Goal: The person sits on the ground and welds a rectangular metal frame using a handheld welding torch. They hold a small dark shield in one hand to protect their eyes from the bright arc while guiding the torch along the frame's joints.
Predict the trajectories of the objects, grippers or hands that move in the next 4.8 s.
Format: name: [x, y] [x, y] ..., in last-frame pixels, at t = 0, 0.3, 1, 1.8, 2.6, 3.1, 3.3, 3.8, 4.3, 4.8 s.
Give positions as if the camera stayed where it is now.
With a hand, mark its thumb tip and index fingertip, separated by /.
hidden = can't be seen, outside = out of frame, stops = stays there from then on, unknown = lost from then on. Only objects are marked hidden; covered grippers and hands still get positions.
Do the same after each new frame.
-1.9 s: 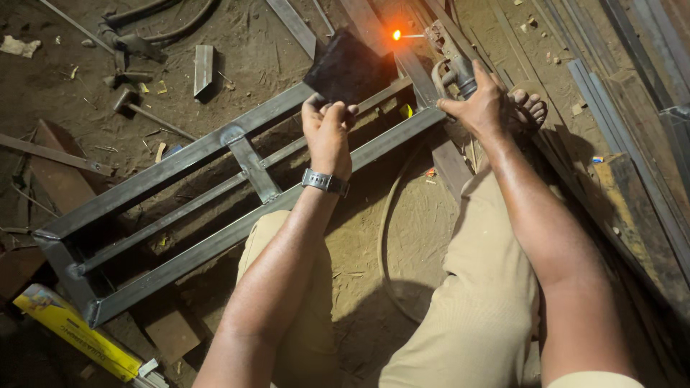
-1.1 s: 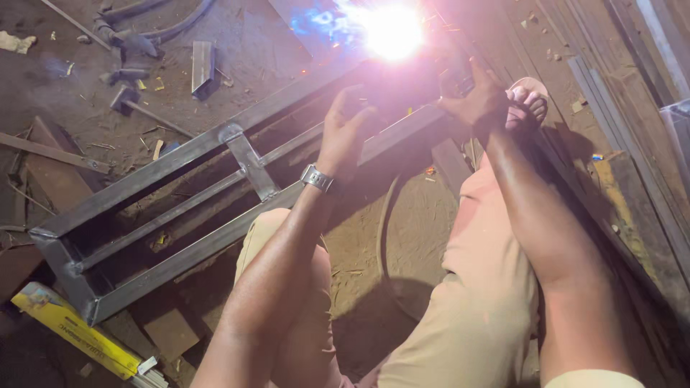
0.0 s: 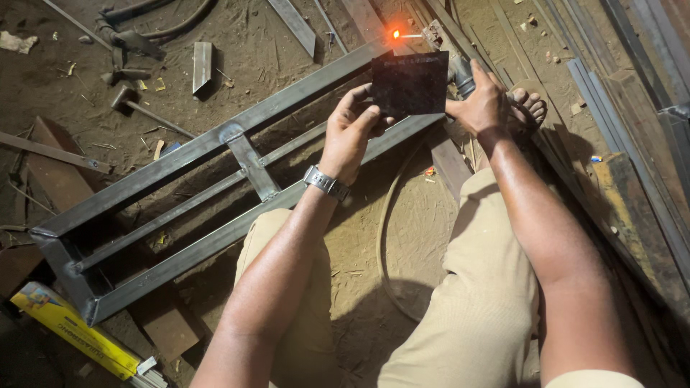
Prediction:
dark square welding glass shield: [410, 84] [390, 78] [347, 65] [406, 81] [353, 70] [386, 78] [401, 81] [339, 69] [399, 73] [398, 82]
left hand: [376, 107]/[375, 86] [379, 111]/[377, 86] [332, 98]/[321, 83] [373, 109]/[372, 84] [340, 102]/[329, 89] [374, 107]/[371, 83] [373, 108]/[371, 85] [329, 99]/[317, 86] [368, 104]/[366, 82] [373, 104]/[371, 82]
right hand: [451, 101]/[477, 59] [446, 99]/[476, 62] [441, 100]/[480, 55] [437, 100]/[474, 61] [440, 104]/[480, 60] stops

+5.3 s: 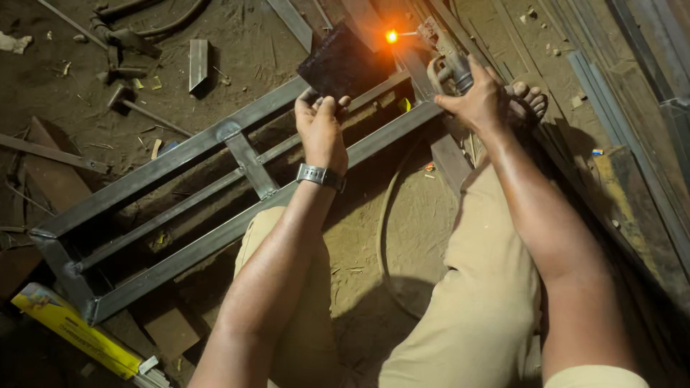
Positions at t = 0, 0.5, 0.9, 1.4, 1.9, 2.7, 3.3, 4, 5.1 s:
dark square welding glass shield: [340, 64] [397, 86] [397, 77] [353, 62] [368, 63] [399, 79] [343, 73] [327, 71] [407, 109]
welding torch (electrode holder) with cable: [451, 57] [452, 63] [450, 62] [451, 56] [449, 62] [451, 65] [460, 70] [470, 92] [470, 95]
left hand: [330, 97]/[319, 86] [374, 110]/[379, 106] [369, 107]/[367, 84] [339, 98]/[327, 82] [349, 99]/[343, 82] [371, 106]/[368, 84] [336, 105]/[324, 94] [323, 105]/[316, 96] [381, 132]/[385, 116]
right hand: [437, 101]/[475, 55] [441, 95]/[468, 60] [438, 99]/[467, 54] [436, 101]/[475, 56] [436, 105]/[474, 59] [437, 94]/[464, 57] [453, 117]/[488, 69] [463, 136]/[498, 88] [459, 132]/[486, 78]

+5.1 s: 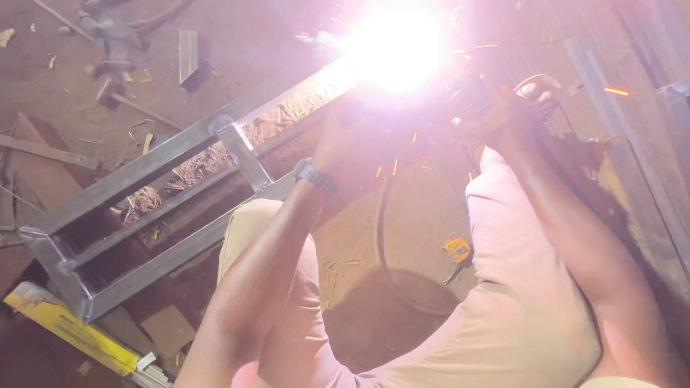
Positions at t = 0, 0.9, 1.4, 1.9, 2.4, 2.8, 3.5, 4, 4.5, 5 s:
dark square welding glass shield: [401, 101] [410, 97] [409, 98] [410, 96] [337, 66] [411, 96] [410, 98] [412, 101] [413, 103] [361, 74]
welding torch (electrode holder) with cable: [464, 86] [465, 87] [465, 87] [468, 86] [466, 81] [469, 83] [468, 88] [469, 90] [469, 91] [500, 78]
left hand: [375, 126]/[379, 110] [372, 123]/[374, 102] [376, 124]/[378, 102] [373, 118]/[374, 98] [330, 101]/[323, 91] [376, 120]/[378, 105] [376, 120]/[378, 105] [378, 120]/[380, 102] [384, 119]/[385, 110] [350, 108]/[343, 97]
right hand: [453, 124]/[480, 69] [457, 128]/[486, 77] [457, 127]/[487, 75] [460, 124]/[492, 73] [457, 126]/[492, 75] [457, 125]/[492, 75] [459, 130]/[488, 78] [461, 130]/[490, 77] [463, 131]/[490, 82] [484, 123]/[520, 80]

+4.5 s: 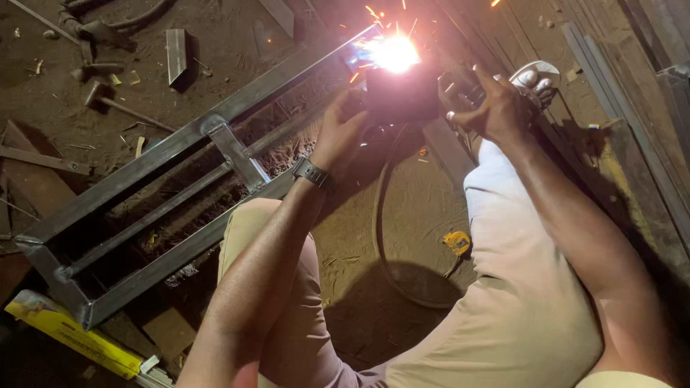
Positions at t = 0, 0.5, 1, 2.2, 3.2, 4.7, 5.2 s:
dark square welding glass shield: [402, 93] [347, 64] [359, 92] [406, 101] [427, 114] hidden [420, 113]
welding torch (electrode holder) with cable: [459, 78] [490, 62] [488, 100] [485, 105] [489, 111] hidden [482, 108]
left hand: [373, 110]/[374, 100] [339, 100]/[331, 90] [347, 125]/[340, 116] [380, 126]/[381, 108] [395, 138]/[397, 117] [385, 132]/[386, 116] [390, 131]/[392, 118]
right hand: [454, 118]/[479, 67] [476, 109]/[510, 64] [476, 136]/[503, 96] [471, 136]/[507, 96] [474, 140]/[489, 110] [466, 133]/[479, 104] [465, 134]/[475, 108]

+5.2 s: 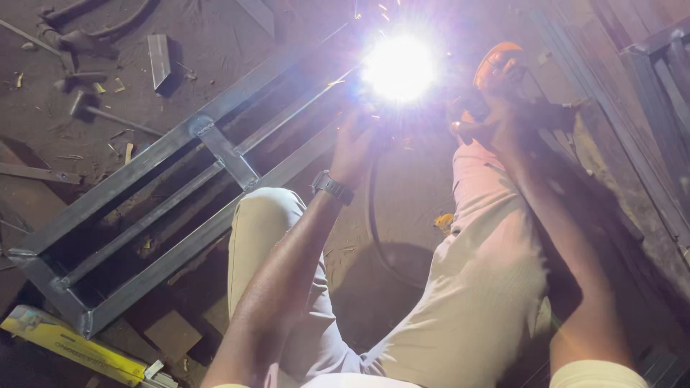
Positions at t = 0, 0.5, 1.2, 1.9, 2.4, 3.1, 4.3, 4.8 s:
dark square welding glass shield: [408, 106] [379, 88] [397, 98] [416, 109] [354, 86] hidden [372, 91] [418, 107]
left hand: [379, 125]/[381, 112] [361, 117]/[355, 103] [377, 124]/[379, 108] [382, 130]/[384, 113] [345, 117]/[336, 108] [386, 132]/[386, 118] [356, 118]/[349, 108] [388, 128]/[388, 113]
right hand: [452, 125]/[460, 100] [459, 123]/[481, 84] [457, 126]/[469, 96] [459, 129]/[467, 101] [462, 127]/[483, 96] [463, 130]/[473, 109] [462, 129]/[483, 95] [462, 131]/[490, 97]

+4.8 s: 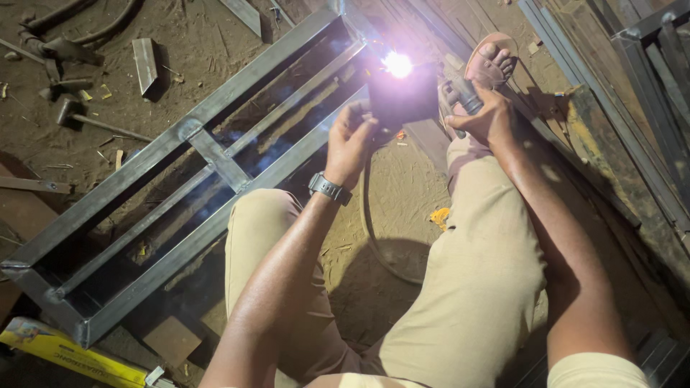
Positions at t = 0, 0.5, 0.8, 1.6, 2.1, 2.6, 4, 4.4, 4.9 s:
dark square welding glass shield: [403, 96] [404, 97] [405, 100] [378, 84] [410, 99] hidden [313, 61] [290, 60] [283, 41]
welding torch (electrode holder) with cable: [459, 86] [458, 85] [461, 87] [461, 86] [461, 86] hidden [479, 56] [493, 22] outside
left hand: [374, 120]/[374, 104] [374, 123]/[375, 106] [375, 122]/[376, 107] [358, 115]/[352, 100] [376, 123]/[378, 106] [372, 117]/[372, 102] [306, 97]/[294, 87] [289, 93]/[280, 88] [281, 75]/[268, 69]
right hand: [450, 117]/[477, 81] [449, 117]/[456, 96] [450, 116]/[459, 96] [446, 118]/[476, 80] [448, 117]/[461, 97] [444, 109]/[451, 86] [455, 98]/[495, 59] [467, 63]/[483, 45] [459, 12]/outside

